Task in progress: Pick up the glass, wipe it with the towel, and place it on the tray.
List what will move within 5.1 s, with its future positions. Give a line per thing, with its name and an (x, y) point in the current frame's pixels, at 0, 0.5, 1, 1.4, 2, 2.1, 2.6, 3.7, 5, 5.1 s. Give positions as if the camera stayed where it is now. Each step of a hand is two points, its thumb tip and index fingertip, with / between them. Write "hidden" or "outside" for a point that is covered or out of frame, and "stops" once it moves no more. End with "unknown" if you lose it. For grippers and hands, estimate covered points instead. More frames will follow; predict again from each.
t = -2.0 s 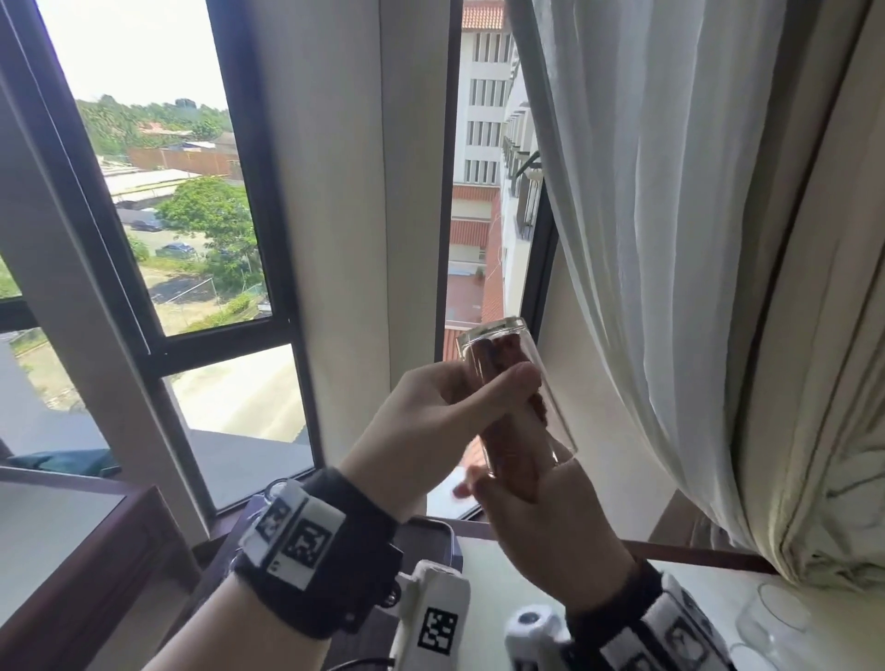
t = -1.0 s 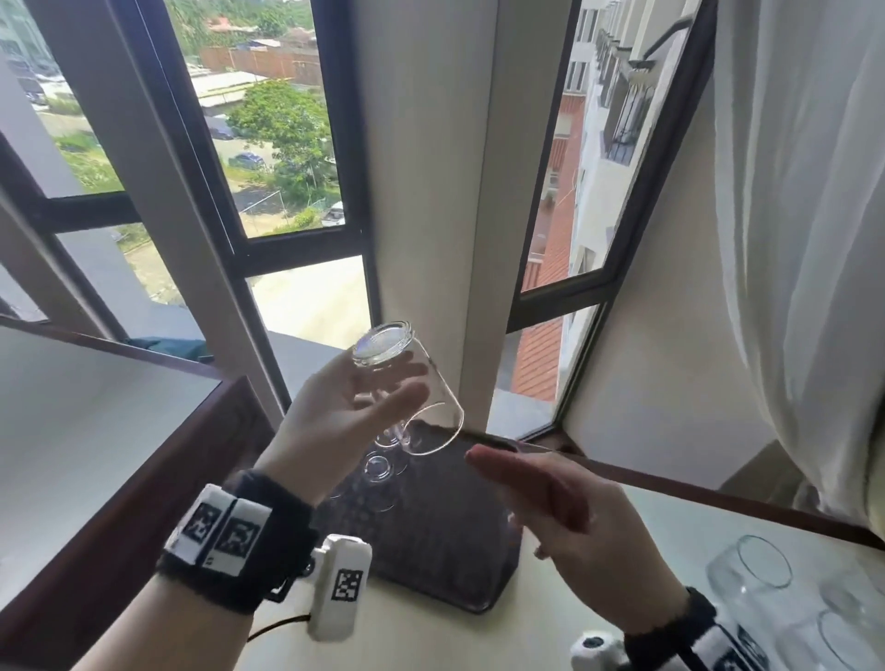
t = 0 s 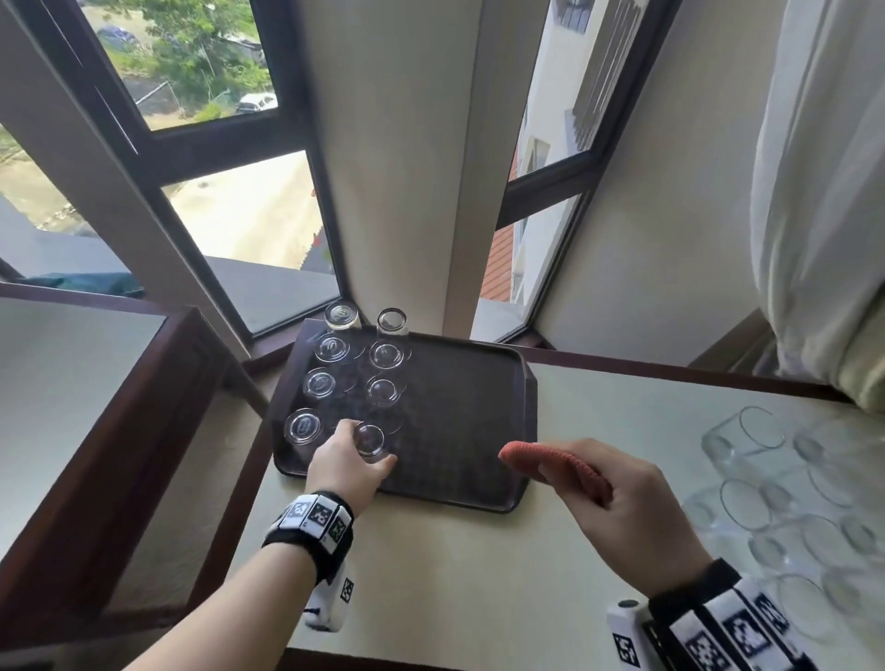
clear drinking glass: (727, 508) (727, 508) (727, 508) (732, 494) outside outside outside outside outside outside
red towel: (553, 466) (646, 492) outside outside outside outside outside hidden outside outside
left hand: (394, 457)/(366, 435) (462, 461)/(416, 422) (754, 541)/(731, 464) (772, 526)/(732, 471) outside outside outside outside unknown
right hand: (546, 472)/(528, 449) (642, 501)/(631, 473) outside outside outside outside outside unknown

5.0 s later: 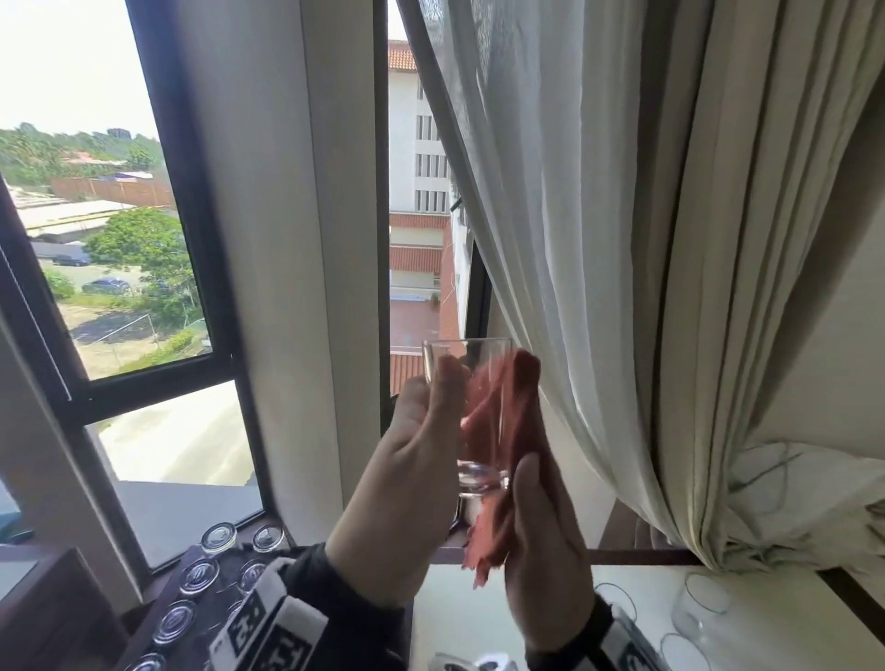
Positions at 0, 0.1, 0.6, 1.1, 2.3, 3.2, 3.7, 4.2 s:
clear drinking glass: (470, 415) (479, 427) (481, 432) (477, 434) (466, 426) (462, 423) (471, 428) (463, 416)
red towel: (506, 443) (529, 402) (535, 402) (525, 413) (507, 394) (514, 416) (517, 420) (504, 424)
left hand: (455, 362)/(490, 383) (458, 366)/(499, 398) (517, 403)/(479, 402) (466, 398)/(492, 410) (452, 358)/(496, 373) (431, 370)/(463, 371) (501, 397)/(470, 392) (454, 371)/(470, 372)
right hand: (521, 477)/(484, 415) (546, 453)/(485, 420) (518, 426)/(490, 408) (537, 451)/(485, 401) (524, 430)/(499, 355) (528, 435)/(494, 376) (523, 432)/(468, 409) (499, 459)/(463, 485)

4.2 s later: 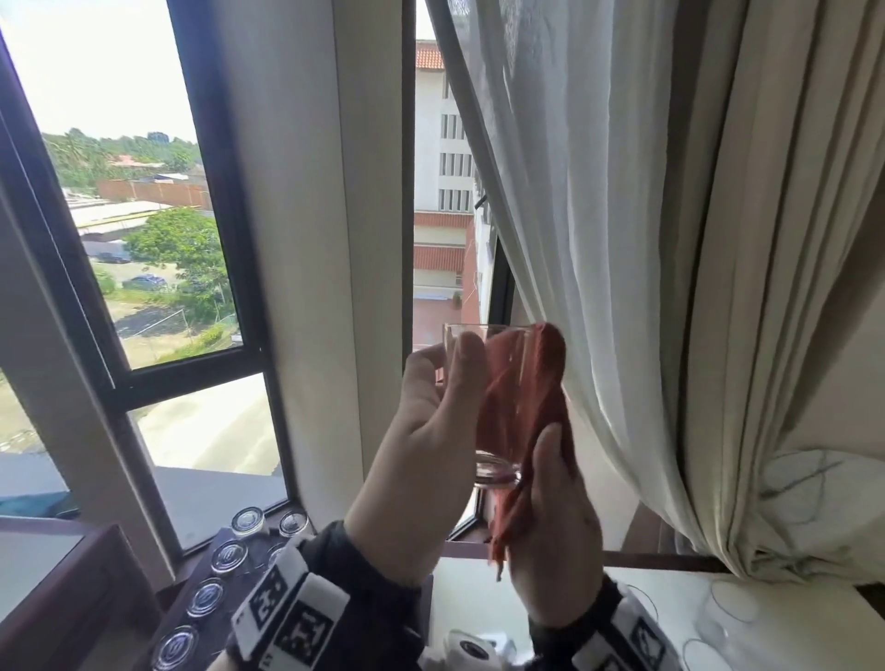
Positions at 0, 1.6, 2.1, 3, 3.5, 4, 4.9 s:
clear drinking glass: (485, 404) (490, 404) (492, 397) (467, 372) (464, 350) (464, 354) (482, 384)
red towel: (526, 415) (523, 404) (525, 409) (493, 448) (498, 432) (495, 440) (514, 377)
left hand: (478, 359)/(493, 363) (487, 365)/(474, 356) (484, 349)/(474, 348) (450, 322)/(461, 333) (442, 292)/(463, 322) (512, 313)/(466, 333) (475, 332)/(493, 353)
right hand: (519, 447)/(484, 474) (530, 405)/(498, 383) (534, 412)/(516, 387) (481, 475)/(431, 478) (499, 477)/(451, 438) (498, 483)/(445, 498) (532, 405)/(499, 360)

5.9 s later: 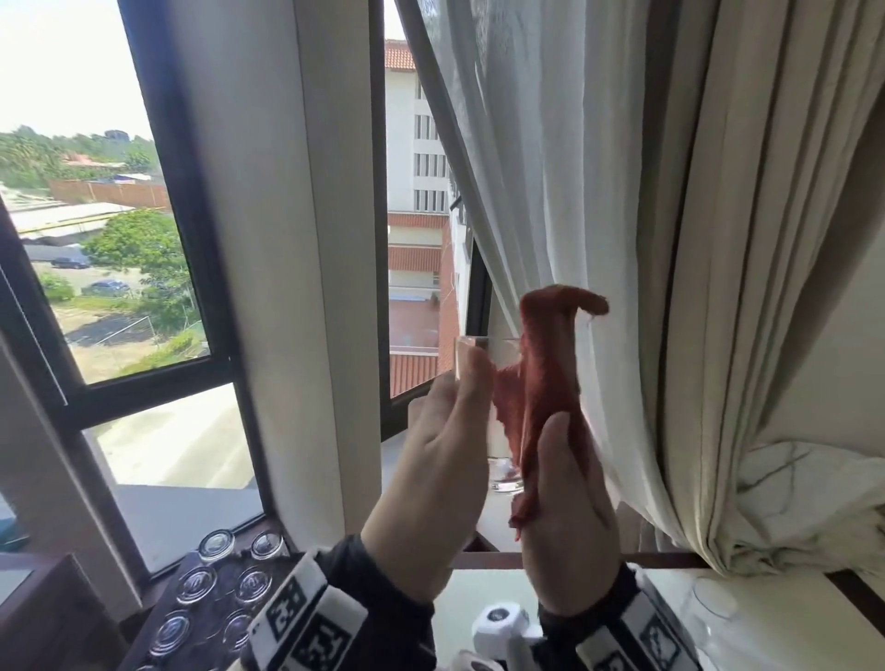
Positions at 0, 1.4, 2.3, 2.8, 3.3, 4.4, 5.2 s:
clear drinking glass: (492, 412) (503, 418) (459, 392) (469, 396) (471, 398) (455, 396) (471, 417)
red towel: (542, 387) (542, 432) (494, 466) (503, 476) (506, 468) (492, 481) (515, 391)
left hand: (475, 353)/(514, 377) (553, 385)/(491, 383) (430, 331)/(460, 347) (518, 370)/(463, 371) (447, 337)/(468, 361) (508, 367)/(446, 368) (449, 364)/(479, 374)
right hand: (574, 445)/(495, 457) (561, 457)/(497, 410) (499, 497)/(457, 458) (529, 551)/(459, 532) (515, 524)/(440, 560) (515, 508)/(448, 494) (523, 400)/(489, 357)

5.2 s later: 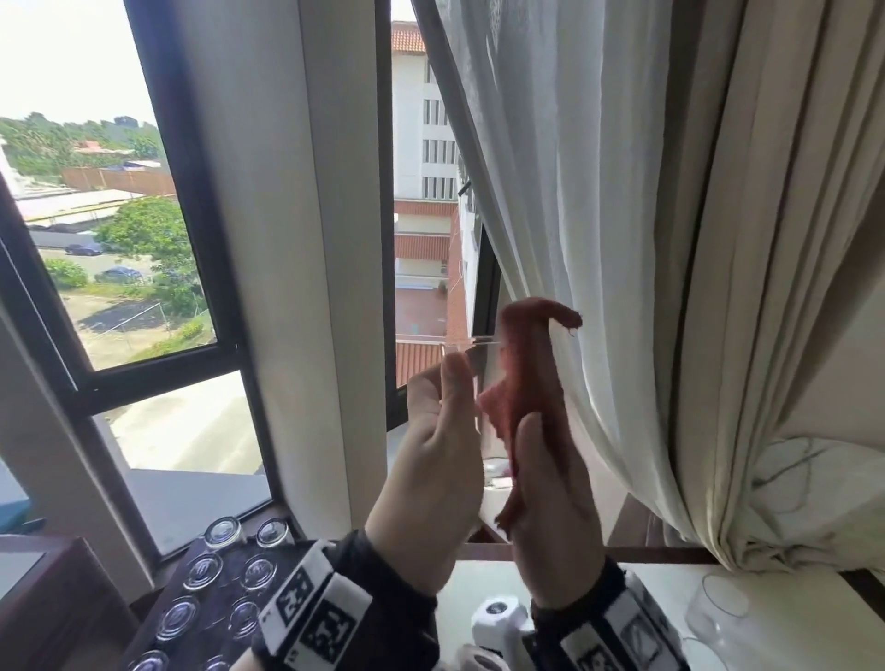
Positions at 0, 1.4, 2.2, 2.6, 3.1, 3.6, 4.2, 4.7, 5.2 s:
clear drinking glass: (478, 412) (507, 425) (516, 421) (500, 413) (509, 401) (532, 397) (492, 350) (574, 388) (547, 385)
red towel: (526, 387) (583, 408) (580, 388) (583, 398) (599, 425) (584, 432) (551, 434) (547, 432) (520, 456)
left hand: (456, 357)/(487, 367) (532, 480)/(486, 392) (530, 478)/(486, 378) (521, 470)/(482, 386) (522, 465)/(479, 371) (559, 448)/(490, 386) (511, 342)/(552, 374) (591, 431)/(574, 418) (566, 399)/(568, 445)
right hand: (535, 397)/(498, 349) (589, 418)/(563, 376) (625, 363)/(565, 338) (571, 419)/(549, 353) (565, 434)/(532, 390) (627, 423)/(574, 395) (530, 479)/(540, 388) (484, 490)/(489, 446) (489, 481)/(478, 422)

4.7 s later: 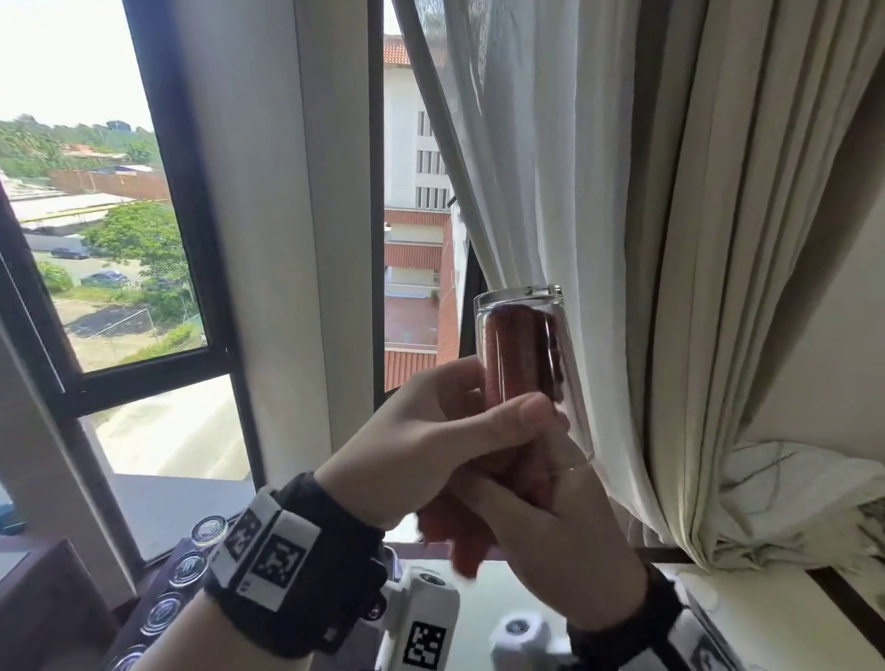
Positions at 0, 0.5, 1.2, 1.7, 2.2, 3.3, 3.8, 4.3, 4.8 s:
clear drinking glass: (532, 376) (511, 376) (485, 378) (507, 405) (493, 412) (500, 391) (499, 412) (497, 408) (484, 394)
red towel: (509, 415) (487, 441) (507, 428) (505, 423) (488, 423) (527, 429) (494, 466) (497, 468) (504, 467)
left hand: (542, 411)/(534, 405) (527, 388)/(528, 428) (499, 398)/(508, 399) (524, 383)/(522, 397) (509, 381)/(500, 407) (467, 378)/(493, 398) (494, 384)/(505, 401) (478, 378)/(507, 398) (474, 367)/(505, 379)
right hand: (454, 468)/(457, 426) (460, 464)/(451, 409) (513, 392)/(473, 394) (479, 483)/(473, 406) (482, 486)/(460, 410) (497, 437)/(501, 417) (440, 501)/(451, 477) (443, 506)/(448, 491) (509, 432)/(445, 419)

